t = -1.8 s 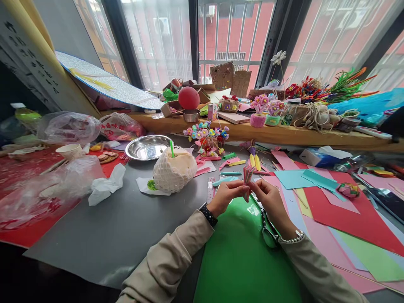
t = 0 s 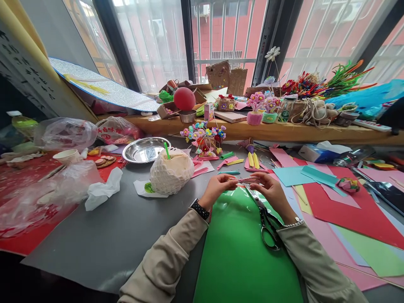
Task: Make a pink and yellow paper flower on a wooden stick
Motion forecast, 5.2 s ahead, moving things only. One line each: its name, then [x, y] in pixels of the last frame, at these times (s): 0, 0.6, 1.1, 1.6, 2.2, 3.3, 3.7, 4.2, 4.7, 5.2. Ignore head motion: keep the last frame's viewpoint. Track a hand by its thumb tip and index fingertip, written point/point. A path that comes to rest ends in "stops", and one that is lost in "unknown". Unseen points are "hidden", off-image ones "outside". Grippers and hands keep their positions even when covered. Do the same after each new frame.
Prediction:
pink pleated paper bundle: [244, 181] [244, 181] [245, 180] [238, 177] [236, 178] [246, 193] [246, 192] [250, 188] [246, 181] [246, 181]
left hand: [240, 182]/[238, 180] [239, 185]/[237, 175] [238, 182]/[236, 175] [241, 181]/[242, 181] [239, 180]/[240, 180] [252, 192]/[253, 199] [252, 192]/[252, 201] [249, 192]/[249, 183] [247, 187]/[242, 178] [248, 188]/[243, 180]
right hand: [250, 185]/[251, 176] [252, 187]/[250, 178] [254, 185]/[252, 180] [244, 193]/[245, 183] [244, 192]/[243, 185] [251, 187]/[249, 189] [251, 184]/[249, 189] [256, 179]/[251, 179] [249, 189]/[252, 180] [250, 187]/[252, 182]

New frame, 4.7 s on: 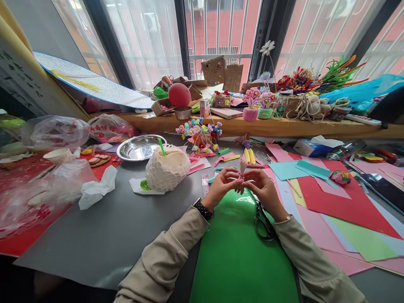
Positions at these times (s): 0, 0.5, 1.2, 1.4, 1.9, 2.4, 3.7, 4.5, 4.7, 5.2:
left hand: [243, 182]/[238, 173] [243, 183]/[238, 175] [242, 183]/[238, 175] [244, 195]/[241, 175] [244, 197]/[240, 175] [244, 199]/[240, 176] [244, 201]/[240, 179] [244, 204]/[241, 180] [244, 198]/[243, 177] [242, 192]/[243, 173]
right hand: [244, 183]/[247, 175] [245, 181]/[247, 177] [241, 199]/[245, 175] [243, 197]/[247, 174] [243, 200]/[247, 175] [244, 201]/[246, 176] [243, 200]/[246, 181] [243, 202]/[246, 182] [247, 193]/[250, 177] [257, 175]/[260, 169]

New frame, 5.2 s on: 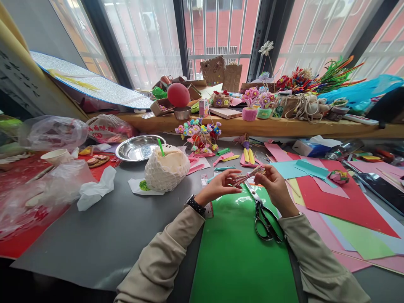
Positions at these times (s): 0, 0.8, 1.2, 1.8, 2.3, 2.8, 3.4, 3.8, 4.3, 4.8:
pink pleated paper bundle: [246, 177] [244, 176] [243, 174] [240, 178] [239, 177] [238, 178] [236, 179] [234, 174] [229, 176] [229, 176]
left hand: [242, 192]/[243, 173] [237, 182]/[239, 175] [237, 179]/[237, 172] [240, 181]/[231, 165] [240, 180]/[228, 162] [239, 180]/[229, 162] [238, 180]/[229, 166] [236, 176]/[229, 170] [240, 180]/[228, 168] [240, 181]/[228, 169]
right hand: [256, 175]/[259, 168] [254, 180]/[253, 170] [254, 179]/[253, 175] [245, 183]/[247, 176] [243, 185]/[245, 178] [243, 185]/[245, 180] [242, 186]/[244, 181] [241, 186]/[239, 178] [241, 184]/[240, 182] [242, 185]/[238, 182]

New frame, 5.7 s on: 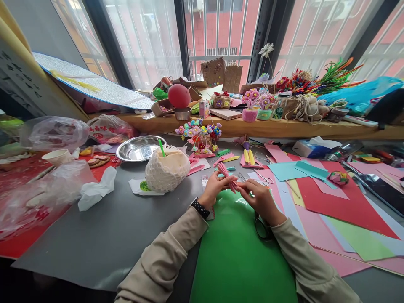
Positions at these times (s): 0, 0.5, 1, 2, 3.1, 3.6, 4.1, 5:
pink pleated paper bundle: [229, 178] [241, 182] [242, 177] [240, 183] [239, 183] [241, 183] [240, 181] [240, 178]
left hand: [235, 176]/[229, 174] [242, 187]/[242, 180] [238, 182]/[237, 174] [245, 187]/[240, 185] [241, 185]/[238, 181] [241, 186]/[240, 175] [238, 182]/[237, 175] [236, 179]/[235, 174]
right hand: [240, 188]/[237, 188] [249, 180]/[249, 166] [249, 180]/[250, 170] [247, 186]/[243, 183] [242, 185]/[243, 185] [241, 186]/[242, 185] [244, 186]/[243, 180] [248, 182]/[248, 176]

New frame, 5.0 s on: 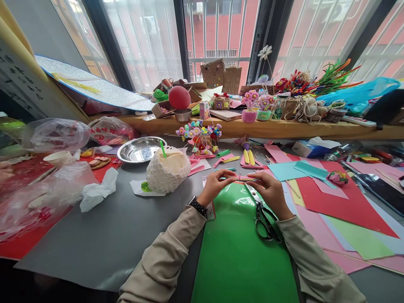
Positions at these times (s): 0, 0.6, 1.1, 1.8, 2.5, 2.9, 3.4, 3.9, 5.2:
pink pleated paper bundle: [241, 178] [244, 175] [247, 146] [259, 139] [257, 140] [252, 145] [253, 142] [253, 144] [252, 149]
left hand: [237, 179]/[236, 175] [243, 181]/[243, 176] [254, 153]/[246, 145] [260, 143]/[255, 133] [257, 146]/[252, 140] [253, 148]/[250, 144] [249, 148]/[249, 146] [250, 150]/[250, 146] [255, 155]/[251, 149]
right hand: [248, 182]/[248, 176] [249, 178]/[248, 162] [254, 143]/[253, 144] [269, 141]/[264, 140] [265, 148]/[264, 143] [262, 150]/[261, 148] [261, 151]/[259, 146] [262, 150]/[262, 144] [257, 155]/[259, 151]

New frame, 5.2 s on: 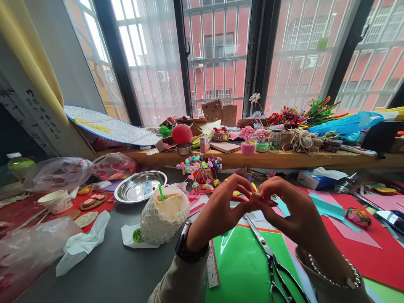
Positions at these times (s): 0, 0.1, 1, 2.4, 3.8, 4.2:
left hand: [259, 205]/[254, 197] [259, 205]/[251, 195] [252, 198]/[248, 193] [250, 201]/[247, 199] [246, 201]/[245, 200] [245, 202]/[245, 201]
right hand: [261, 203]/[262, 200] [260, 201]/[261, 199] [257, 199]/[258, 194] [255, 202]/[254, 198] stops

